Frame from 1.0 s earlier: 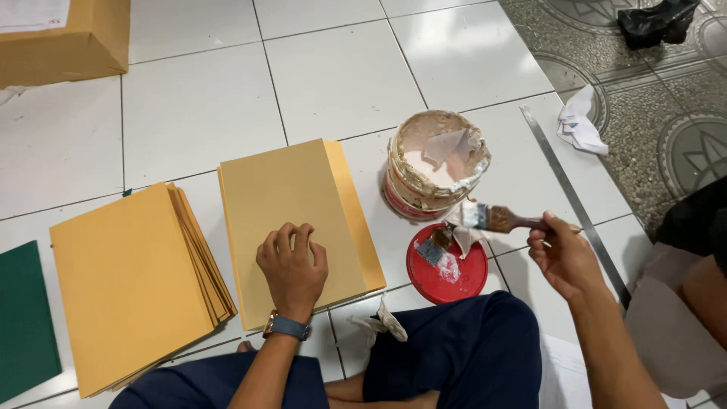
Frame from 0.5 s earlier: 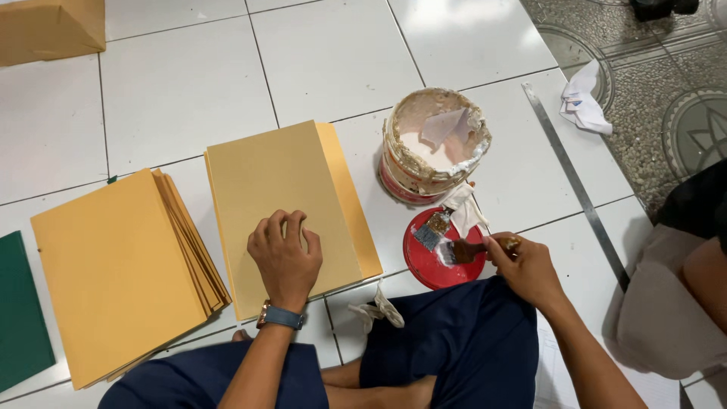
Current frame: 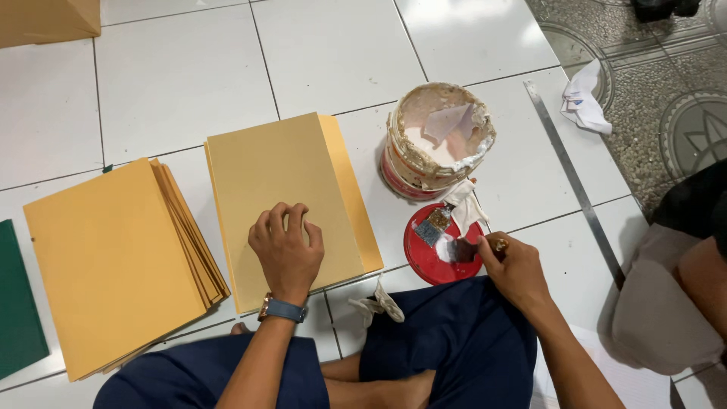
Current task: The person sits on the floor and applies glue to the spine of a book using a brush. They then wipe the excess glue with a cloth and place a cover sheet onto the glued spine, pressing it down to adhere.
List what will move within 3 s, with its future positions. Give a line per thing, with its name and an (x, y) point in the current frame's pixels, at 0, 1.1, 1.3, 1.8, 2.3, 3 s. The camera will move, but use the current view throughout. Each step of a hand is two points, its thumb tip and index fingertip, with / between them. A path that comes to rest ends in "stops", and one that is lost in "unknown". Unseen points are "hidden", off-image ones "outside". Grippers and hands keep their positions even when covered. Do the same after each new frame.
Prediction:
wooden-handled glue brush: (473, 249) (487, 243) (483, 248) (477, 244) (400, 241) (404, 217)
right hand: (479, 240)/(479, 245) (500, 230)/(491, 241) (496, 234)/(489, 244) (500, 225)/(482, 237) (421, 220)/(410, 231) (424, 194)/(410, 208)

